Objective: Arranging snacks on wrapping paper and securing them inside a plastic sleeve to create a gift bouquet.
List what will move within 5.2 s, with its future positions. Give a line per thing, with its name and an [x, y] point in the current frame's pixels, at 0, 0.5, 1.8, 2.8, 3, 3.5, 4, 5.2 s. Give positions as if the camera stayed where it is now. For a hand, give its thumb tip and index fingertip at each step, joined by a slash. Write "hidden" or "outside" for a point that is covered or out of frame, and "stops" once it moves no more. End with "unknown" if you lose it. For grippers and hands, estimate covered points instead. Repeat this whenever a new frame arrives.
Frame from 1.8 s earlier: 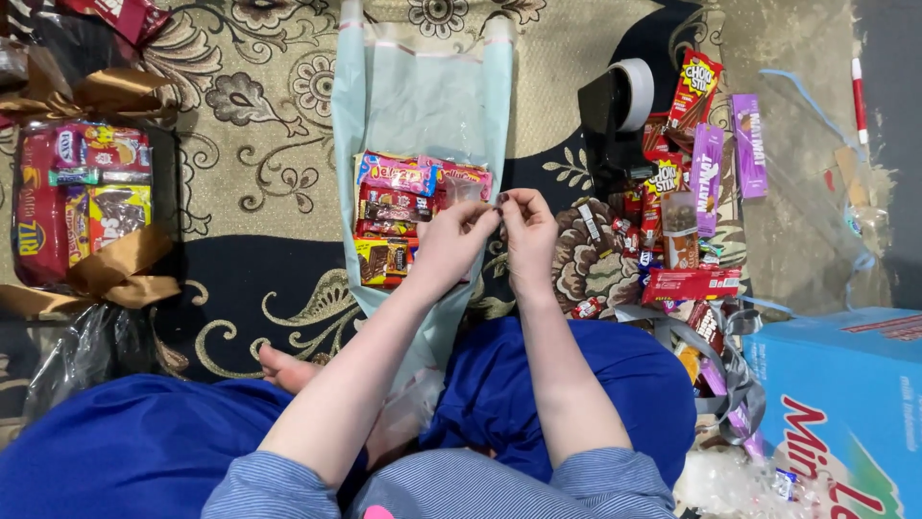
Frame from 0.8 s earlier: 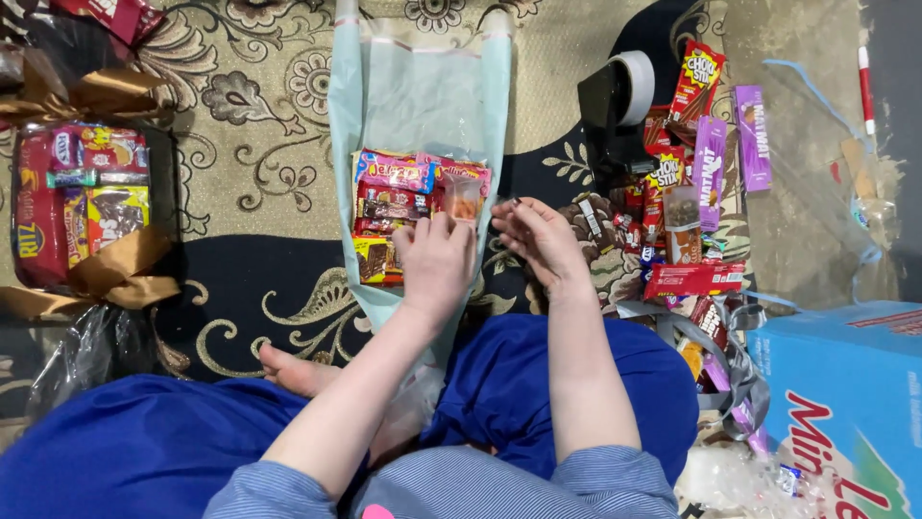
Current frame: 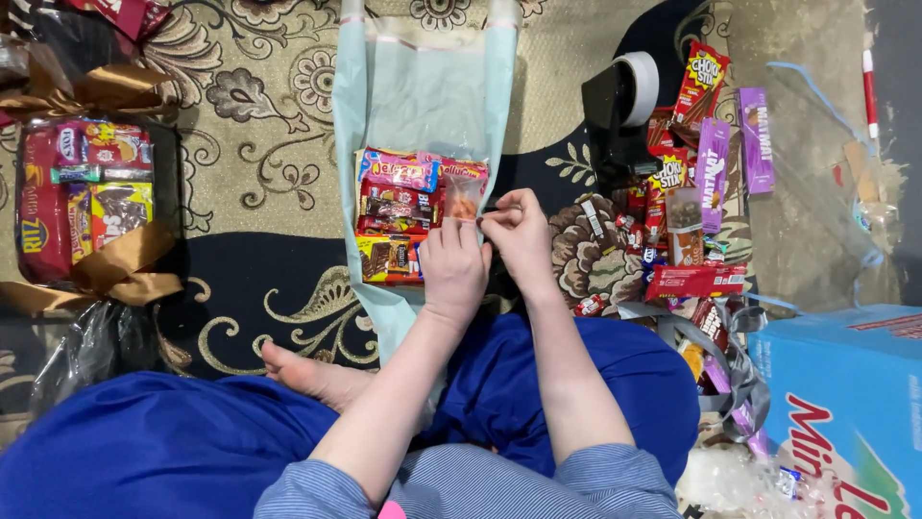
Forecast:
snack bundle in light blue wrapping paper: [422, 216] [421, 214] [418, 213] [415, 213] [415, 213] [419, 217] [420, 220] [460, 190]
left hand: [487, 234]/[469, 225] [475, 230]/[465, 235] [475, 235]/[476, 206] [470, 237]/[467, 192] [472, 240]/[466, 191] [443, 222]/[446, 197] [338, 197]/[347, 176] [417, 254]/[415, 214]
right hand: [484, 222]/[499, 208] [488, 220]/[488, 219] [485, 189]/[488, 191] [480, 195]/[489, 195] [494, 208]/[492, 200] [500, 206]/[493, 188] [490, 208]/[496, 192] [483, 140]/[477, 124]

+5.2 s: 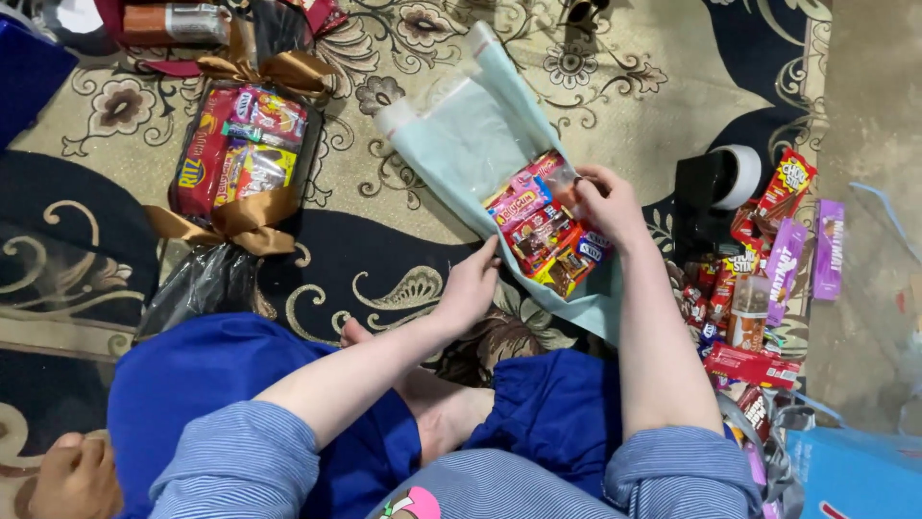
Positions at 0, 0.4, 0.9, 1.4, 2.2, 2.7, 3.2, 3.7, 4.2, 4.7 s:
snack bundle in light blue wrapping paper: [545, 226] [555, 225] [558, 231] [561, 233] [567, 234] stops
left hand: [489, 273]/[496, 237] [490, 228]/[491, 228] [497, 238]/[496, 236] [491, 243]/[488, 237] [508, 235]/[504, 229] [508, 240]/[513, 233] [509, 234]/[507, 231] [509, 236]/[507, 234] [505, 235]/[511, 230] [504, 236]/[517, 202]
right hand: [577, 188]/[572, 173] [530, 254]/[539, 249] [518, 274]/[525, 267] [515, 275]/[523, 276] [518, 271]/[540, 260] [518, 279]/[534, 268] [552, 297]/[562, 301] [560, 311]/[575, 310] [706, 277]/[710, 269] [742, 256]/[751, 255]

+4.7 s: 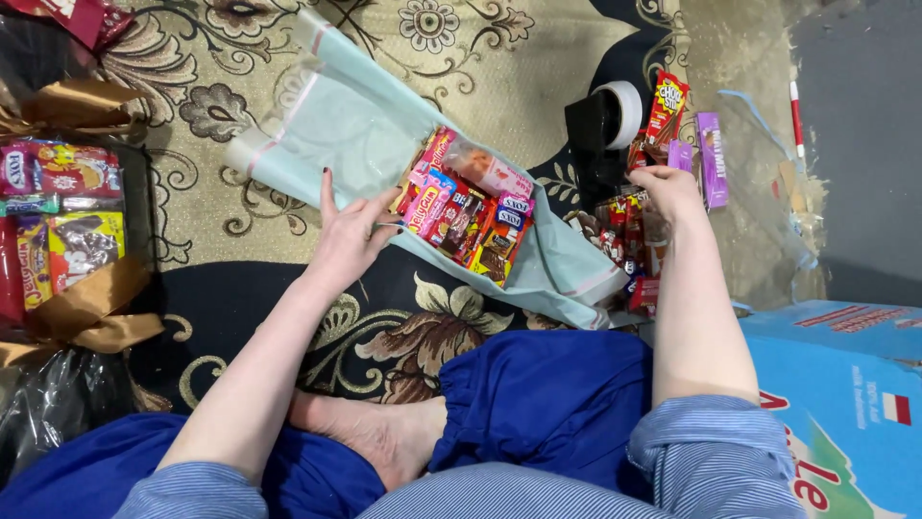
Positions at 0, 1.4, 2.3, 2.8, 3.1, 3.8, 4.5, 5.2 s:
left hand: [395, 227]/[396, 189] [390, 233]/[391, 191] [384, 229]/[388, 189] [384, 229]/[388, 189] [387, 231]/[389, 190] [386, 240]/[388, 188] [389, 238]/[399, 217] [467, 297]/[478, 283]
right hand: [633, 177]/[641, 172] [647, 212]/[647, 213] [403, 251]/[396, 244] [408, 251]/[405, 235] [410, 235]/[415, 227] [411, 237]/[418, 228] [448, 200]/[436, 188] [480, 298]/[477, 249]

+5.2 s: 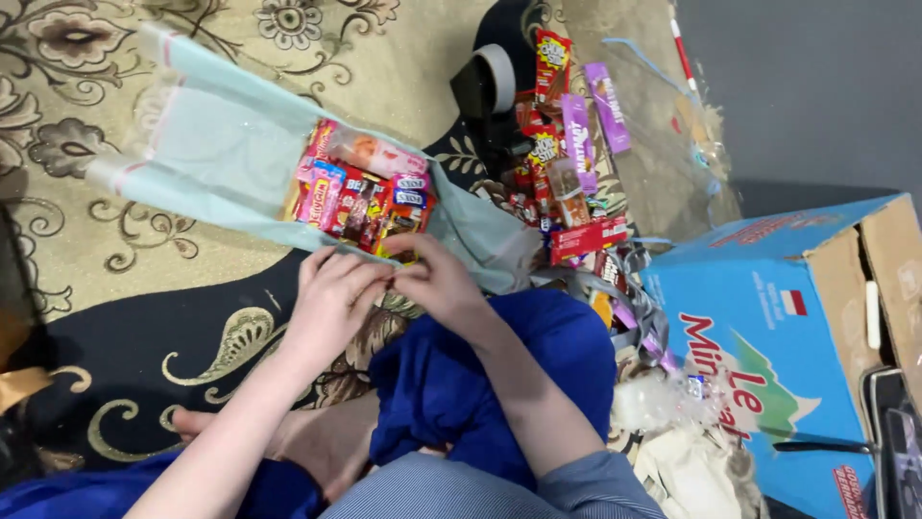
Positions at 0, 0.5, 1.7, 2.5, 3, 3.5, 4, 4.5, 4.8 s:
snack bundle in light blue wrapping paper: [360, 192] [363, 200] [363, 200] [363, 200] [363, 200] [281, 196] [265, 211] [271, 201] [271, 201]
small brown snack bar with white label: hidden hidden [484, 203] [484, 203] [485, 199] [429, 238] [368, 281] [348, 295] [335, 292]
left hand: [386, 288]/[392, 273] [387, 285]/[408, 296] [368, 277]/[403, 308] [373, 286]/[362, 275] [416, 289]/[415, 293] [327, 283]/[318, 286] [317, 295]/[312, 268] [346, 302]/[348, 284] [331, 296]/[332, 283]
right hand: [402, 287]/[388, 241] [409, 269]/[408, 260] [411, 267]/[392, 271] [639, 229]/[662, 200] [496, 201]/[495, 194] [408, 249]/[415, 224] [392, 266]/[390, 259] [374, 264]/[374, 263] [368, 276]/[366, 275]

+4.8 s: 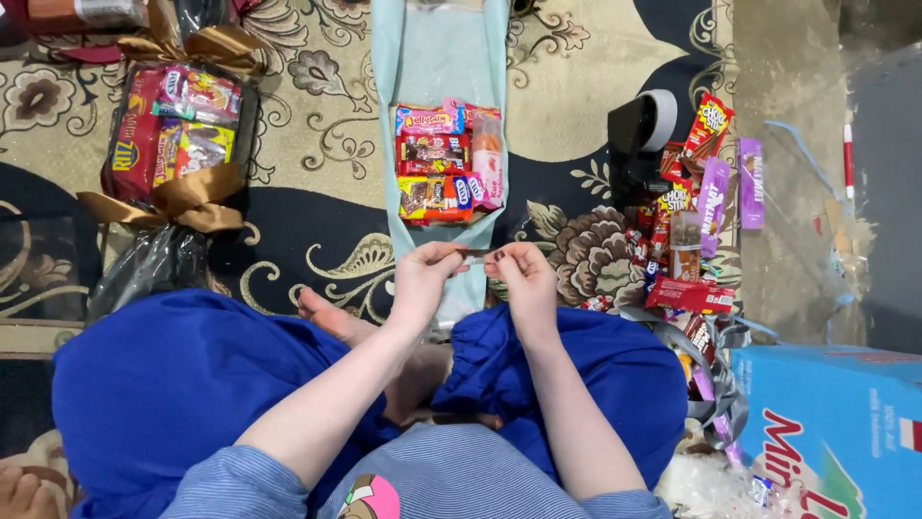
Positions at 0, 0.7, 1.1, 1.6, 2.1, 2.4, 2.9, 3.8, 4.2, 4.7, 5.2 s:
small brown snack bar with white label: [477, 255] [422, 191] [454, 223] [521, 234] [519, 252] hidden hidden hidden hidden hidden hidden
left hand: [461, 261]/[466, 250] [387, 204]/[388, 184] [426, 227]/[427, 212] [452, 253]/[455, 230] [390, 258]/[401, 251] [399, 260]/[426, 252] [411, 276]/[434, 247] [412, 253]/[437, 257] [421, 253]/[440, 252] [409, 259]/[441, 254] [410, 255]/[406, 252]
right hand: [499, 256]/[497, 255] [578, 243]/[592, 246] [593, 265]/[611, 233] [544, 258]/[541, 243] [529, 250]/[515, 241] [493, 271]/[474, 248] [489, 273]/[469, 254] [462, 263]/[460, 259] [477, 248]/[469, 236] [438, 279]/[456, 241] [459, 260]/[468, 242]

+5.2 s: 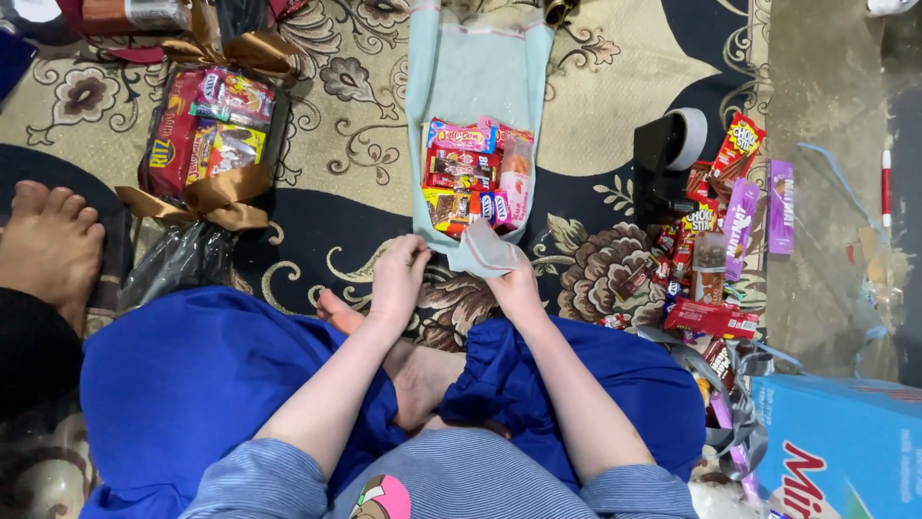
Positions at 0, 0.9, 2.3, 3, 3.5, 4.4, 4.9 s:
left hand: [428, 257]/[424, 255] [452, 263]/[453, 246] [459, 271]/[462, 256] [457, 274]/[466, 259] [458, 273]/[466, 259] [441, 279]/[466, 261] [447, 254]/[472, 280]
right hand: [477, 265]/[486, 247] [474, 286]/[470, 257] [512, 236]/[494, 236] [482, 206]/[481, 189] [486, 206]/[475, 197] [466, 284]/[476, 263] [478, 289]/[474, 286]

